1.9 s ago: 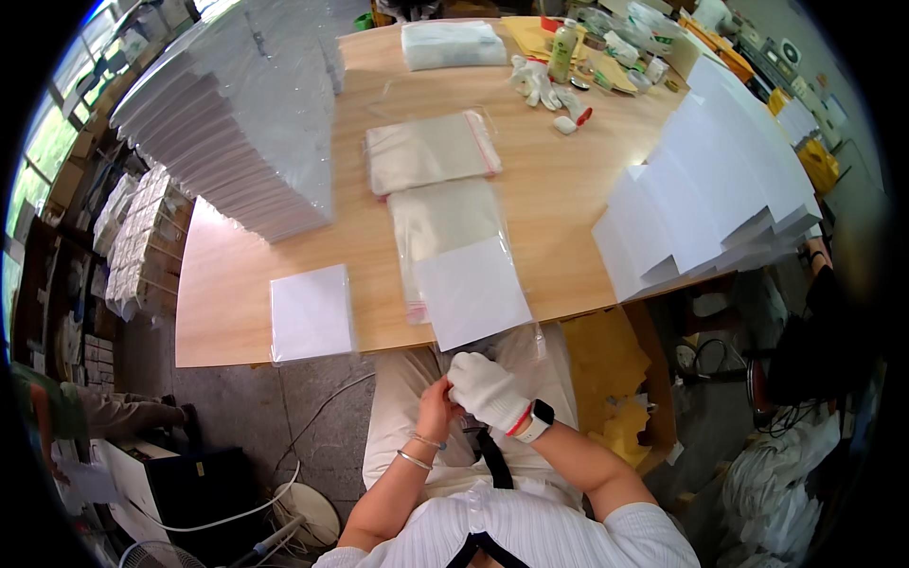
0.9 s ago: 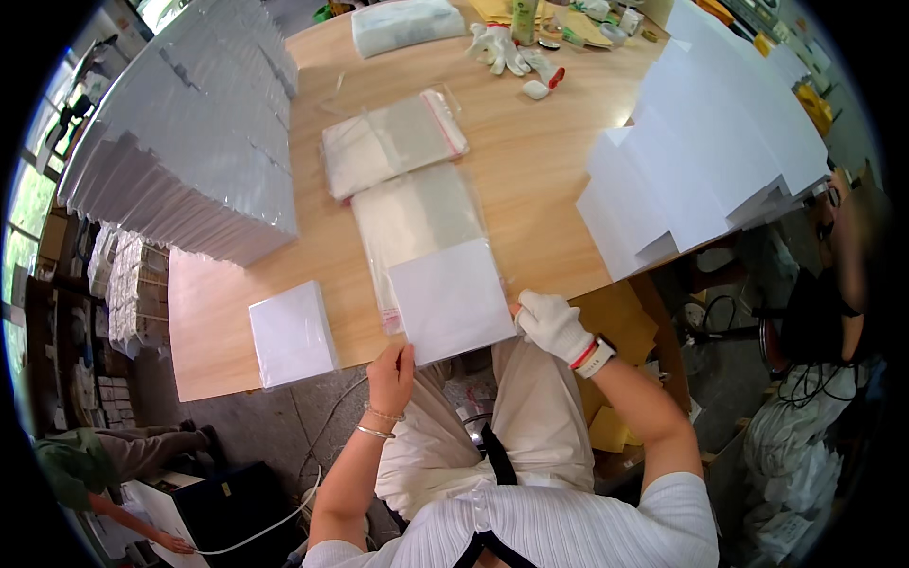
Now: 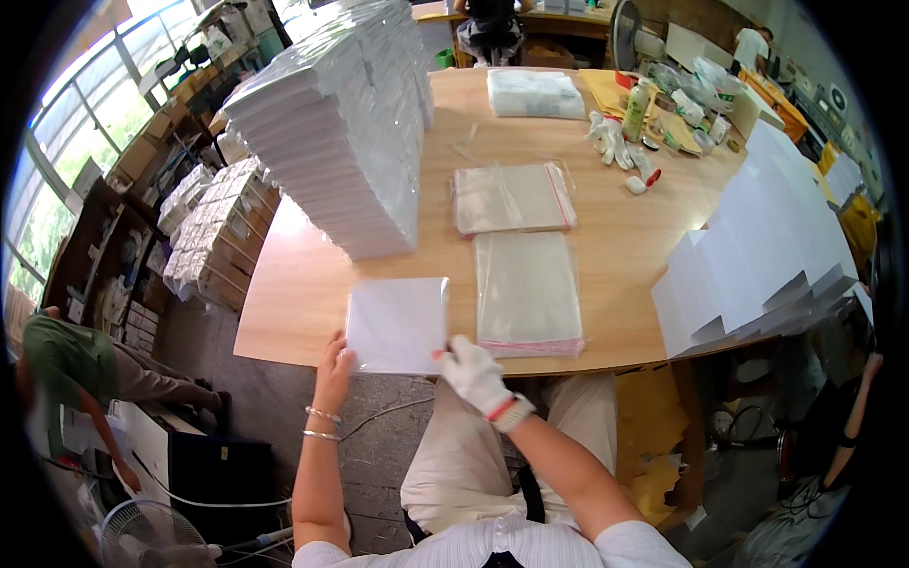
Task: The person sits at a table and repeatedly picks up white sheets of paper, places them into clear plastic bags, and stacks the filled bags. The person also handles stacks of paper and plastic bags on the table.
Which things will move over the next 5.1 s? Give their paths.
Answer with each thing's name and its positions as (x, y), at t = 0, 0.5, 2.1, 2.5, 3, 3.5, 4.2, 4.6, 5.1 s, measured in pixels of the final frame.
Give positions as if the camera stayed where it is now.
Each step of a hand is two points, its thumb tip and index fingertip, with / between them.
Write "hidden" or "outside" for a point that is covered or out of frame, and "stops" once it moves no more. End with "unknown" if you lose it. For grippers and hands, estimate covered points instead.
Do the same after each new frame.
bundle of white paper sheets: (793, 213) (793, 213) (788, 236) (789, 240) (790, 240) (787, 242) (799, 339) (609, 401) (559, 363)
yellow divider sheet: hidden hidden hidden hidden (786, 304) (785, 290) (700, 399) hidden hidden
left hand: (352, 358)/(352, 345) (321, 351)/(307, 337) (782, 286)/(787, 299) (805, 331)/(803, 304) (797, 329)/(788, 312) (790, 307)/(780, 309) (658, 407)/(663, 395) (505, 332)/(508, 321) (511, 310)/(508, 299)
right hand: (441, 357)/(452, 356) (535, 365)/(533, 351) (817, 368)/(839, 356) (812, 375)/(828, 367) (811, 376)/(822, 369) (817, 361)/(809, 351) (827, 408)/(836, 368) (660, 420)/(647, 399) (598, 375)/(591, 369)

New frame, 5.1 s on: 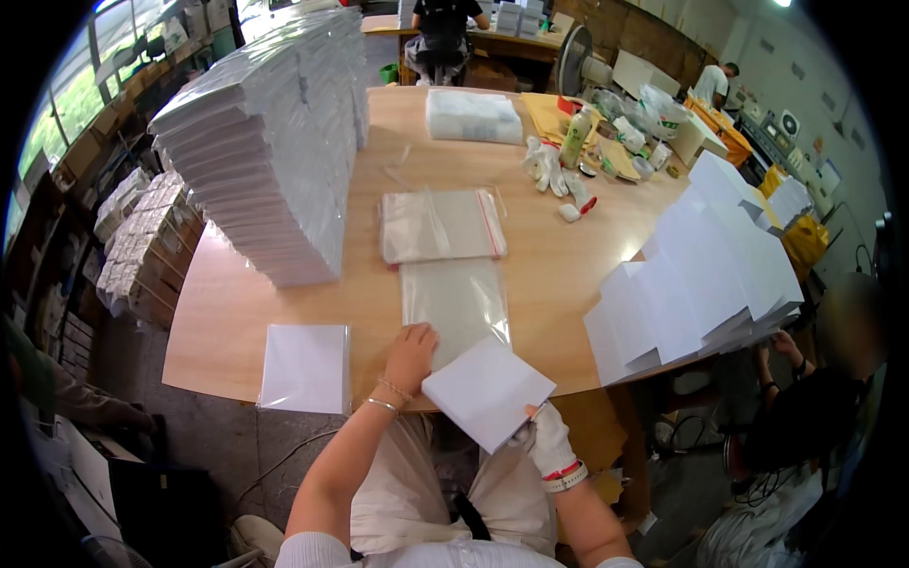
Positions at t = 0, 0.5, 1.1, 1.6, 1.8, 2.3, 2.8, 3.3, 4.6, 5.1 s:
bundle of white paper sheets: (489, 392) (509, 376) (506, 397) (495, 393) (495, 382) (487, 366) (485, 365) (487, 368) (304, 362) (299, 364)
clear plastic bag: (454, 315) (454, 323) (479, 343) (490, 376) (493, 376) (487, 371) (483, 370) (485, 371) (304, 362) (299, 364)
left hand: (436, 341)/(433, 331) (449, 366)/(442, 362) (508, 432)/(508, 428) (491, 441)/(495, 431) (494, 444)/(495, 439) (459, 440)/(466, 436) (437, 438)/(456, 442) (438, 437)/(450, 429) (268, 381)/(265, 363) (236, 368)/(225, 348)
right hand: (529, 406)/(521, 399) (544, 402)/(539, 395) (532, 435)/(535, 422) (518, 430)/(513, 428) (517, 426)/(515, 419) (505, 454)/(502, 460) (583, 441)/(581, 433) (537, 423)/(538, 421) (347, 391)/(363, 390) (607, 379)/(584, 384)

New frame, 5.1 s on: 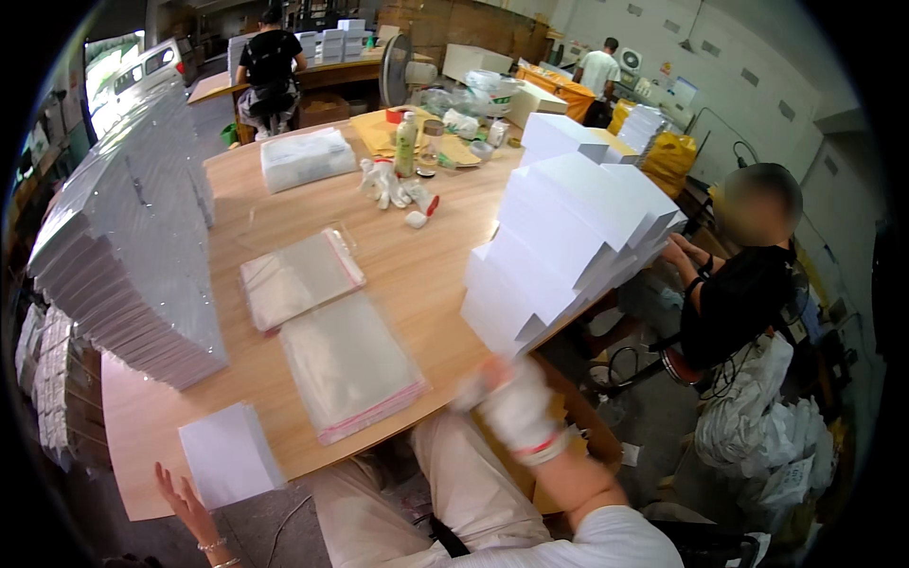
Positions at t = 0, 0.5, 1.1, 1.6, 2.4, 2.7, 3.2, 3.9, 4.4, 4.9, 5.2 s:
bundle of white paper sheets: (596, 195) (589, 191) (571, 284) (407, 415) (420, 388) (422, 402) (408, 416) (387, 387) (384, 392) stops
clear plastic bag: (349, 366) (349, 366) (349, 366) (336, 360) (345, 361) (365, 364) (375, 382) (388, 393) (385, 399) stops
left hand: (178, 480)/(160, 464) (366, 404)/(361, 385) (362, 400)/(360, 394) (351, 381)/(355, 374) (376, 410)/(366, 394) (420, 421)/(416, 412) (429, 462)/(428, 450) (433, 456)/(432, 453) (394, 468)/(407, 465) (379, 482)/(390, 477) (375, 473)/(383, 459)
right hand: (493, 366)/(474, 379) (670, 203)/(635, 210) (630, 319)/(621, 286) (445, 414)/(438, 407) (452, 399)/(451, 402) (459, 423)/(454, 419) (443, 440)/(437, 442) (421, 412)/(418, 416) (416, 467)/(417, 462) (550, 420)/(550, 415) (454, 422)/(452, 416)

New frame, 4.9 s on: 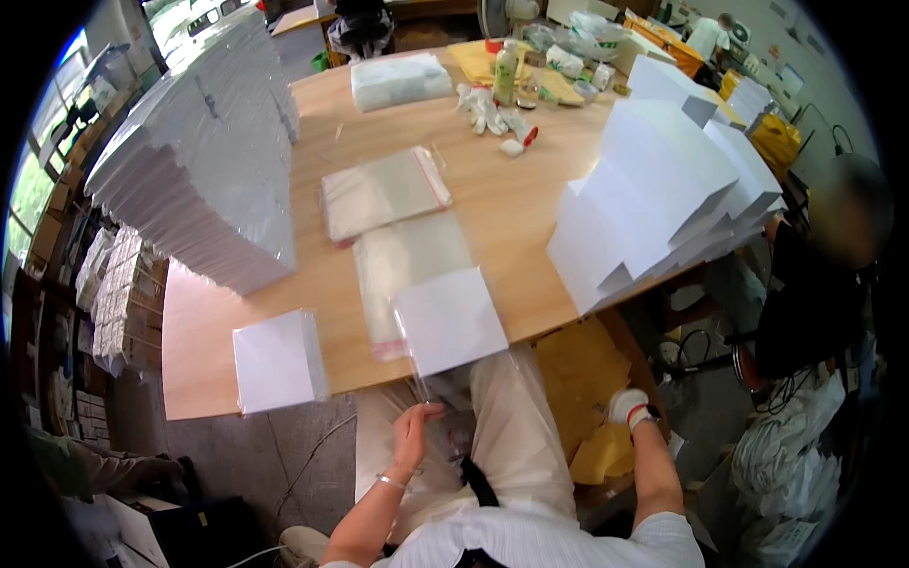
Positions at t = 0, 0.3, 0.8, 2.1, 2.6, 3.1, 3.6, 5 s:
bundle of white paper sheets: (450, 321) (446, 323) (448, 321) (379, 333) (271, 358) (265, 363) stops
clear plastic bag: (450, 325) (445, 327) (448, 321) (379, 334) (271, 358) (265, 363) stops
bundle of white paper sheets: (679, 152) (679, 152) (679, 152) (679, 152) (679, 152) (679, 152) (677, 146) (493, 334)
left hand: (425, 411)/(437, 408) (422, 401)/(433, 388) (403, 359)/(404, 365) (342, 374)/(333, 359) (241, 390)/(242, 378) (231, 388)/(213, 365) (278, 391)/(262, 365) (415, 305)/(410, 300)
right hand: (610, 383)/(611, 377) (514, 362)/(514, 355) (508, 336)/(513, 347) (440, 359)/(448, 361) (304, 382)/(323, 375) (705, 214)/(713, 193) (724, 225)/(731, 197) (532, 339)/(524, 340)

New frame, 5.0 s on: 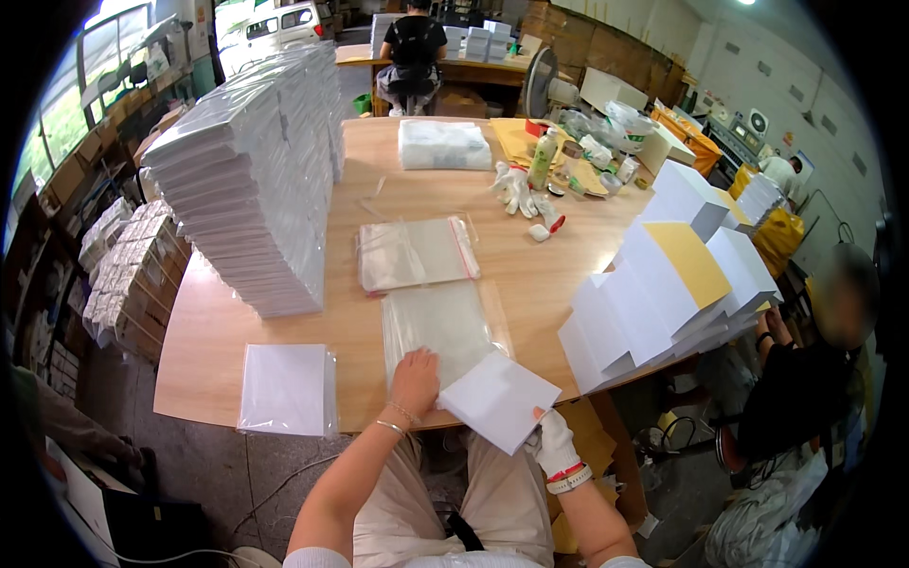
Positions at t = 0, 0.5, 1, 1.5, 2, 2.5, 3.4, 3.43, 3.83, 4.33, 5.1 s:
bundle of white paper sheets: (500, 402) (503, 391) (501, 413) (483, 422) (467, 385) (462, 388) (457, 389) (458, 389) (457, 389) (459, 388) (272, 385)
clear plastic bag: (443, 335) (450, 341) (454, 356) (462, 370) (467, 389) (463, 393) (460, 391) (461, 392) (459, 388) (460, 388) (273, 385)
left hand: (436, 364)/(432, 359) (443, 387)/(441, 374) (481, 432)/(480, 422) (479, 461)/(481, 454) (478, 461)/(479, 459) (439, 466)/(445, 458) (422, 453)/(434, 446) (423, 455)/(432, 448) (413, 421)/(407, 428) (422, 415)/(419, 404) (232, 407)/(231, 388)
right hand: (537, 410)/(529, 411) (535, 408)/(533, 409) (530, 436)/(526, 434) (505, 453)/(498, 456) (493, 423)/(488, 422) (480, 467)/(479, 469) (513, 435)/(509, 429) (515, 436)/(511, 431) (508, 403)/(514, 410) (504, 403)/(513, 416) (328, 418)/(336, 418)

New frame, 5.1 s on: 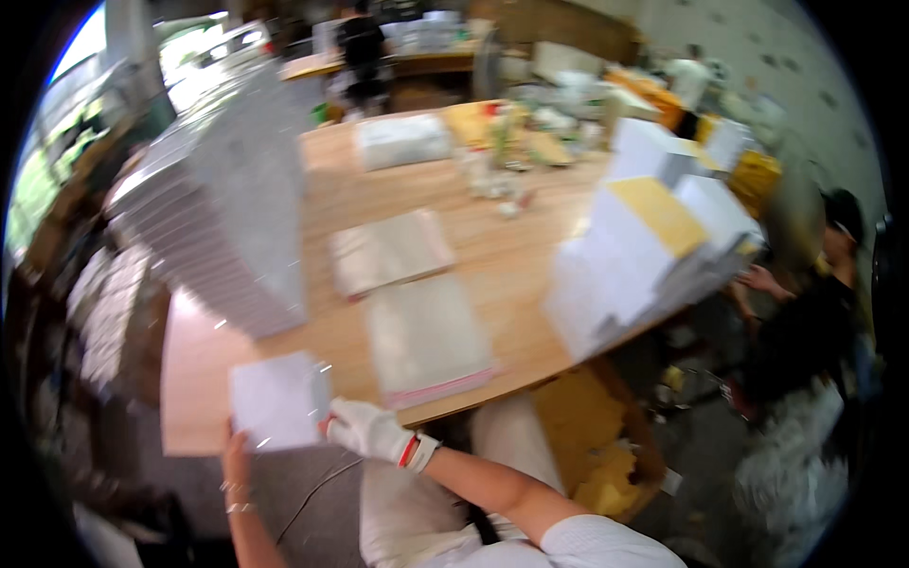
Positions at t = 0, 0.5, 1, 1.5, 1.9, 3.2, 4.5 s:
yellow divider sheet: (660, 213) (658, 211) (747, 206) hidden hidden hidden hidden
bundle of white paper sheets: hidden hidden (650, 217) (650, 217) (650, 217) (650, 254) (520, 412)
left hand: (242, 431)/(238, 413) (236, 429)/(210, 401) (268, 467)/(247, 445) (323, 472)/(309, 454) (345, 475)/(336, 457) (659, 319)/(642, 314) (438, 375)/(439, 368)
right hand: (331, 424)/(339, 423) (686, 244)/(693, 228) (754, 248)/(744, 241) (659, 340)/(669, 325) (678, 271)/(683, 257) (699, 335)/(713, 317) (562, 412)/(548, 399)

